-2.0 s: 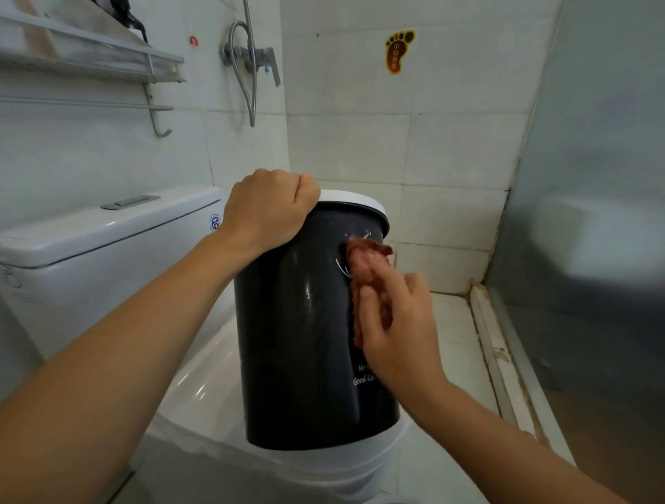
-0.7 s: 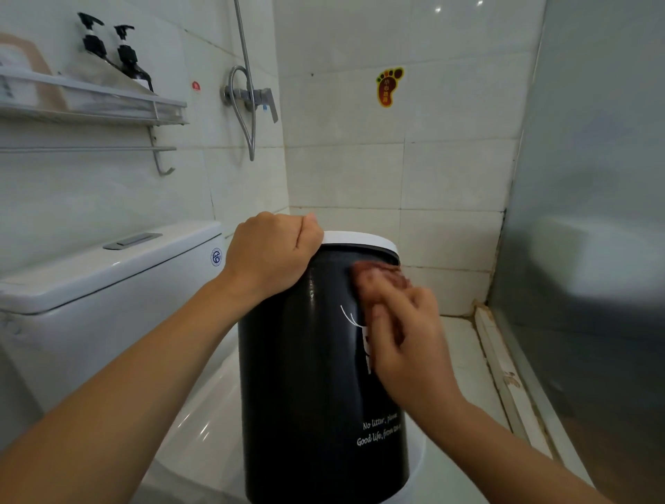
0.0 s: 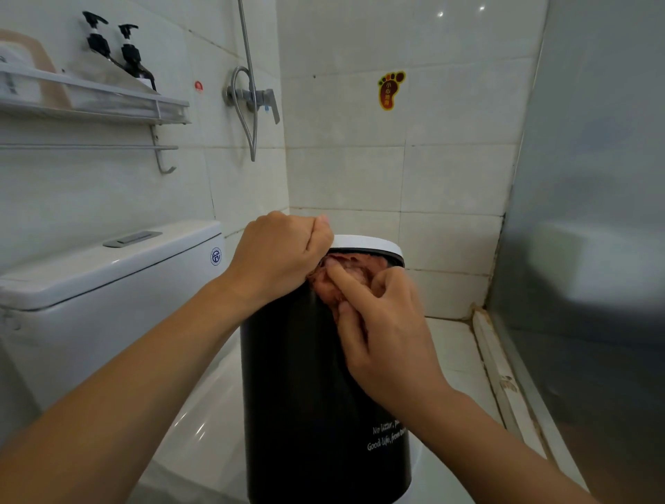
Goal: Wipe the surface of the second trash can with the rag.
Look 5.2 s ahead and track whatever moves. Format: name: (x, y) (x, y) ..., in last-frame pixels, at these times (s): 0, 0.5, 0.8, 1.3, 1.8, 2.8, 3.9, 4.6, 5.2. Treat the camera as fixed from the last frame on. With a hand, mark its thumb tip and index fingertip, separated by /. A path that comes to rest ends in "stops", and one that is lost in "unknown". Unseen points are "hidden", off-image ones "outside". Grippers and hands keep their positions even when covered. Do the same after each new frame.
black trash can with white rim and deer print: (322, 374) (319, 368) (321, 369) (308, 364) (320, 349) (314, 347) (308, 343) (304, 339) (311, 347)
reddish-brown rag: (348, 279) (378, 291) (351, 299) (372, 294) (365, 310) (323, 369) (381, 357) (346, 383) (396, 352)
left hand: (322, 214)/(305, 252) (296, 214)/(280, 257) (304, 218)/(276, 246) (347, 222)/(300, 245) (323, 213)/(287, 242) (309, 209)/(280, 244) (287, 206)/(269, 244) (285, 204)/(271, 242) (279, 212)/(264, 251)
right hand: (346, 302)/(335, 260) (380, 299)/(372, 271) (353, 320)/(347, 279) (374, 300)/(368, 271) (367, 322)/(364, 290) (318, 395)/(313, 355) (382, 355)/(379, 322) (351, 408)/(340, 373) (389, 348)/(386, 312)

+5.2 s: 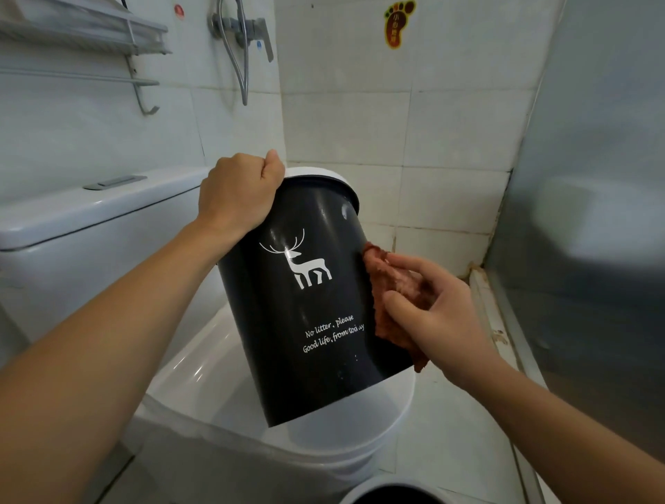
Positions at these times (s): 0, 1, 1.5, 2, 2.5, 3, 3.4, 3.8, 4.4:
black trash can with white rim and deer print: (306, 293) (297, 283) (296, 284) (303, 287) (297, 285) (292, 284) (289, 288) stops
reddish-brown rag: (393, 296) (344, 330) (401, 308) (398, 302) (383, 310) (382, 311) (365, 289) (320, 345) (315, 348)
left hand: (270, 148)/(255, 192) (272, 137)/(257, 182) (266, 140)/(251, 184) (269, 140)/(253, 185) (263, 142)/(246, 186) (296, 154)/(282, 170) (299, 138)/(271, 176) (286, 137)/(264, 174) (284, 138)/(261, 175)
right hand: (385, 292)/(384, 256) (335, 360)/(343, 302) (389, 302)/(396, 296) (393, 290)/(391, 278) (372, 303)/(373, 288) (370, 298)/(369, 284) (360, 286)/(357, 258) (329, 370)/(315, 343) (318, 374)/(302, 350)

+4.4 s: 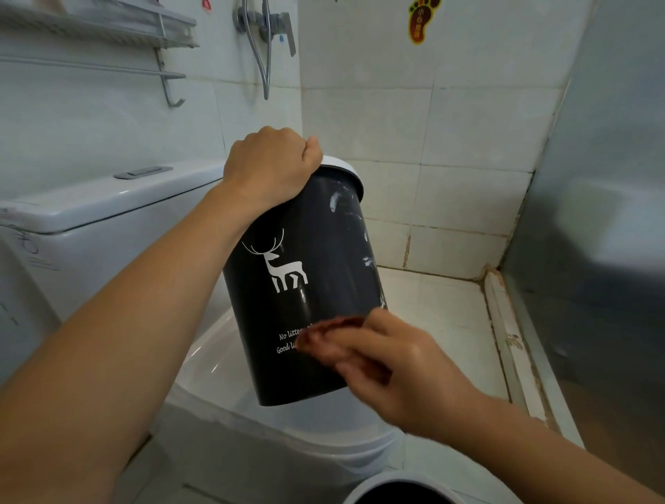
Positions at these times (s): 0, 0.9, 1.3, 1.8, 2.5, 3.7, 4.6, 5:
black trash can with white rim and deer print: (306, 281) (306, 282) (307, 283) (319, 298) (316, 297) (309, 297) (303, 299) (325, 295)
reddish-brown rag: (335, 341) (327, 377) (427, 327) (396, 240) (385, 230) (347, 229) (333, 255) (394, 237)
left hand: (309, 133)/(286, 169) (311, 133)/(285, 170) (314, 134)/(288, 172) (344, 139)/(311, 180) (330, 138)/(302, 180) (328, 139)/(299, 177) (363, 157)/(314, 179) (358, 157)/(307, 181)
right hand: (337, 366)/(322, 342) (327, 388)/(303, 375) (393, 301)/(382, 302) (389, 227)/(385, 203) (373, 212)/(368, 196) (344, 237)/(335, 215) (332, 266)/(324, 243) (386, 211)/(381, 189)

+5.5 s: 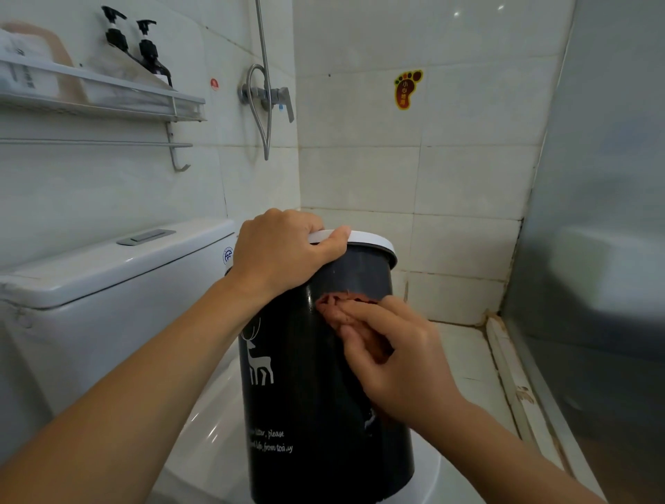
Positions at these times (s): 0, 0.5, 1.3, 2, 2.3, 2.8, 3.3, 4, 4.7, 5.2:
black trash can with white rim and deer print: (322, 366) (321, 372) (323, 368) (319, 368) (321, 367) (317, 364) (320, 363) (322, 366) (314, 359) (302, 353)
reddish-brown rag: (347, 316) (391, 338) (385, 324) (374, 330) (387, 333) (381, 336) (398, 328) (380, 329) (409, 361) (399, 364)
left hand: (345, 227)/(295, 249) (342, 227)/(294, 253) (347, 223)/(303, 247) (334, 221)/(288, 249) (337, 221)/(293, 250) (327, 219)/(284, 250) (333, 218)/(290, 250) (341, 220)/(298, 248) (321, 216)/(285, 249) (302, 216)/(267, 249)
right hand: (347, 326)/(338, 304) (380, 324)/(376, 307) (377, 297)/(376, 269) (363, 332)/(378, 310) (375, 318)/(396, 288) (377, 355)/(380, 306) (386, 327)/(401, 307) (365, 336)/(375, 288) (388, 355)/(388, 340) (381, 361)/(380, 339)

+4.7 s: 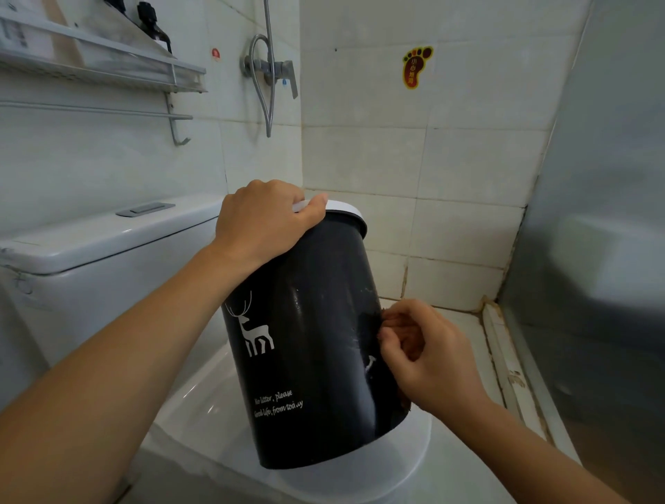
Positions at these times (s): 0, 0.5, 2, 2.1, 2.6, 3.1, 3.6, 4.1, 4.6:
reddish-brown rag: (403, 337) (393, 340) (409, 336) (414, 323) (386, 312) (392, 313) (355, 329) (371, 322) (396, 341)
left hand: (321, 191)/(284, 223) (301, 190)/(266, 223) (317, 189)/(281, 223) (312, 190)/(276, 223) (319, 189)/(283, 221) (322, 190)/(287, 224) (316, 190)/(281, 222) (316, 191)/(277, 221) (292, 196)/(266, 229)
right hand: (383, 331)/(384, 317) (376, 336)/(376, 315) (402, 298)/(413, 298) (410, 286)/(427, 283) (372, 314)/(380, 280) (375, 302)/(387, 286) (335, 336)/(346, 301) (355, 330)/(360, 294) (383, 325)/(383, 304)

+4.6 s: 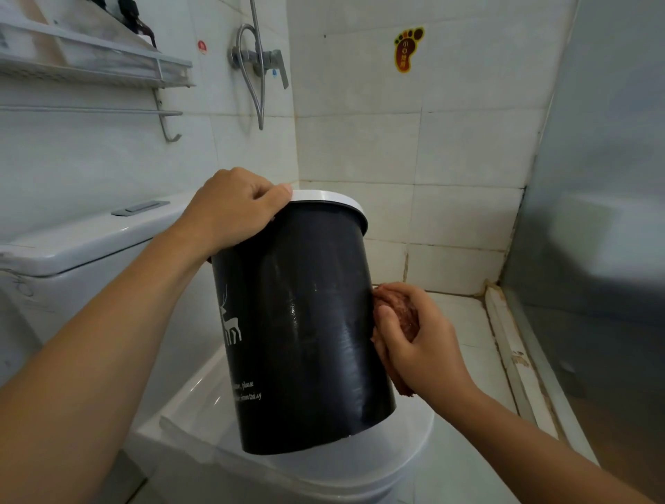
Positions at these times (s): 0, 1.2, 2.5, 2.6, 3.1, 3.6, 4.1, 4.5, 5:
black trash can with white rim and deer print: (299, 320) (290, 323) (288, 320) (288, 321) (281, 316) (276, 314) (268, 312) (273, 312) (275, 315)
reddish-brown rag: (395, 324) (364, 285) (349, 273) (340, 285) (404, 326) (418, 396) (369, 358) (331, 400) (395, 400)
left hand: (285, 186)/(260, 220) (292, 183)/(257, 216) (288, 178)/(261, 215) (286, 178)/(260, 215) (272, 180)/(242, 217) (257, 185)/(222, 214) (285, 190)/(262, 197) (294, 187)/(272, 193) (293, 185)/(273, 192)
right hand: (382, 310)/(380, 289) (360, 284)/(359, 252) (353, 266)/(327, 246) (341, 279)/(319, 263) (400, 311)/(389, 296) (413, 381)/(389, 372) (370, 351)/(356, 327) (347, 420)/(319, 379) (392, 372)/(369, 358)

